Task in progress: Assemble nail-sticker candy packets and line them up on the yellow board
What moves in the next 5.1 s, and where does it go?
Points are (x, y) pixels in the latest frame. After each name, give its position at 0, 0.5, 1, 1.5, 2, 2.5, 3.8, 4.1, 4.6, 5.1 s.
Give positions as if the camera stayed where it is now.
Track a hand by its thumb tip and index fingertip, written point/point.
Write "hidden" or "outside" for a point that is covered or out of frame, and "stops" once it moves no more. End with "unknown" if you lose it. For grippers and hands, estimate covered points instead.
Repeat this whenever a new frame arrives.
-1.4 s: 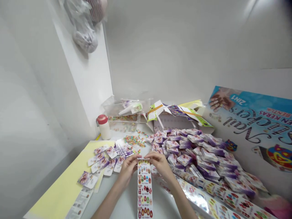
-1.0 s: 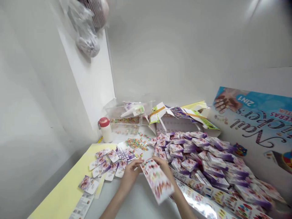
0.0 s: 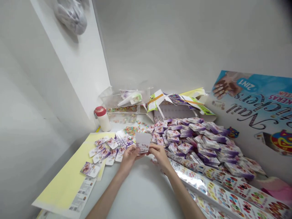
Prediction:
nail sticker strip: (143, 144) (141, 145) (141, 148) (141, 146) (139, 148) (143, 148) (145, 145) (147, 144) (144, 152) (148, 145)
small purple and white packet box: hidden hidden hidden hidden hidden hidden hidden (128, 147) (131, 144) (135, 147)
left hand: (139, 148)/(140, 149) (140, 149)/(139, 143) (140, 149)/(141, 147) (141, 148)/(140, 144) (141, 149)/(141, 142) (140, 151)/(142, 144) (124, 152)/(124, 145) (128, 151)/(130, 143) (132, 145)/(128, 137) (139, 149)/(133, 144)
right hand: (148, 149)/(143, 150) (147, 147)/(144, 146) (149, 147)/(144, 149) (146, 148)/(143, 141) (144, 148)/(140, 146) (148, 147)/(144, 145) (149, 146)/(147, 140) (150, 145)/(149, 139) (146, 150)/(142, 146) (151, 143)/(150, 140)

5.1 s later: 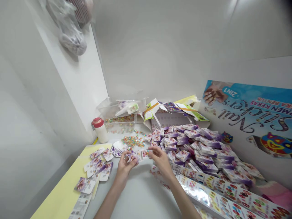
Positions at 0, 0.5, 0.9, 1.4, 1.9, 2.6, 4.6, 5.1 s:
small purple and white packet box: (132, 158) (139, 163) (136, 161) (137, 161) (139, 166) (140, 168) hidden hidden
left hand: (137, 159)/(131, 154) (143, 168)/(142, 162) (142, 164)/(141, 160) (141, 163)/(138, 154) (144, 168)/(140, 162) (142, 165)/(138, 160) (144, 168)/(143, 171) (130, 155)/(131, 160)
right hand: (148, 152)/(148, 149) (145, 158)/(142, 153) (143, 159)/(139, 155) (145, 157)/(142, 152) (143, 162)/(142, 162) (143, 164)/(142, 165) (137, 170)/(135, 163) (141, 170)/(135, 156)

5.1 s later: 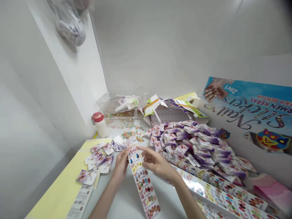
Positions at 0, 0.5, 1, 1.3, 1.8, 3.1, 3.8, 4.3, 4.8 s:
nail sticker strip: (143, 181) (150, 180) (139, 170) (134, 177) (141, 145) (132, 168) (139, 149) (138, 153) (123, 147)
left hand: (131, 149)/(132, 154) (137, 155)/(140, 150) (138, 154)/(137, 149) (135, 153)/(134, 151) (142, 155)/(140, 152) (136, 155)/(134, 152) (140, 153)/(136, 146) (135, 152)/(135, 152) (127, 149)/(123, 142)
right hand: (143, 163)/(136, 149) (145, 151)/(144, 158) (143, 153)/(143, 152) (143, 156)/(137, 154) (144, 153)/(144, 153) (146, 156)/(139, 155) (146, 153)/(143, 147) (146, 152)/(140, 148) (138, 159)/(134, 155)

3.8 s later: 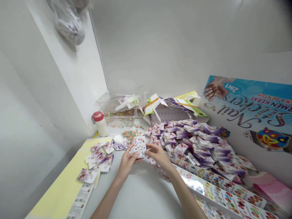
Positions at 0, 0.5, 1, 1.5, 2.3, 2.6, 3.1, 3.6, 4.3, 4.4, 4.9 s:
nail sticker strip: (139, 148) (138, 152) (124, 146) (131, 151) (139, 153) (139, 153) (138, 154) (142, 151) hidden hidden hidden
small purple and white packet box: hidden hidden hidden hidden hidden (119, 148) (129, 146) (133, 150) (137, 155) stops
left hand: (140, 152)/(136, 145) (135, 151)/(135, 151) (128, 148)/(124, 141) (132, 152)/(128, 144) (117, 154)/(115, 151) (124, 157)/(126, 150) (128, 146)/(126, 139) (137, 152)/(133, 144) (142, 160)/(139, 152) (144, 161)/(140, 152) (143, 157)/(141, 153)
right hand: (146, 152)/(143, 146) (146, 151)/(140, 147) (138, 158)/(134, 153) (141, 152)/(140, 148) (142, 151)/(140, 150) (142, 151)/(141, 150) (140, 152)/(139, 153) (146, 146)/(145, 145) (146, 148)/(144, 143) (144, 149)/(144, 146) (143, 151)/(142, 155)

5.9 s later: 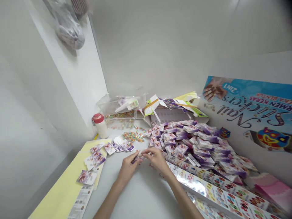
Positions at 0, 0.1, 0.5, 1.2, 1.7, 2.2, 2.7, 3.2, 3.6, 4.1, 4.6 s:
small purple and white packet box: (138, 158) (138, 156) (142, 163) (139, 161) (170, 139) hidden hidden hidden hidden hidden hidden
nail sticker strip: (200, 173) (200, 173) (200, 173) (200, 173) (200, 173) (200, 173) (122, 182) (128, 150) (132, 153) (138, 182) (140, 143)
left hand: (141, 159)/(141, 151) (140, 157)/(139, 149) (144, 162)/(142, 157) (141, 158)/(138, 154) (138, 154)/(136, 149) (138, 155)/(138, 151) (147, 166)/(146, 162) (131, 149)/(131, 154) (126, 149)/(128, 152) (135, 154)/(135, 152) (139, 154)/(138, 155)
right hand: (143, 154)/(141, 154) (143, 153)/(141, 154) (144, 157)/(141, 150) (143, 157)/(141, 159) (172, 142)/(166, 138) (167, 148)/(164, 151) (129, 183)/(124, 184) (138, 157)/(135, 145) (138, 156)/(137, 154) (142, 154)/(136, 153) (142, 153)/(142, 157)

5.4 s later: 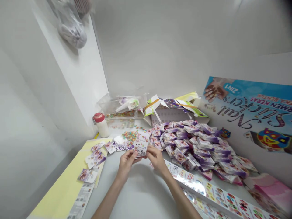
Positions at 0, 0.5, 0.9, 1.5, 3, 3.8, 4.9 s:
nail sticker strip: (142, 145) (138, 147) (138, 146) (141, 154) (141, 151) (142, 151) (142, 157)
left hand: (137, 152)/(138, 154) (139, 153)/(141, 154) (139, 152)/(139, 150) (140, 154)/(138, 149) (142, 155)/(142, 152) stops
right hand: (146, 152)/(142, 155) (144, 148)/(145, 154) (144, 150)/(145, 160) (145, 152)/(144, 149) (146, 149)/(146, 154) (147, 147)/(150, 155) (145, 148)/(144, 147)

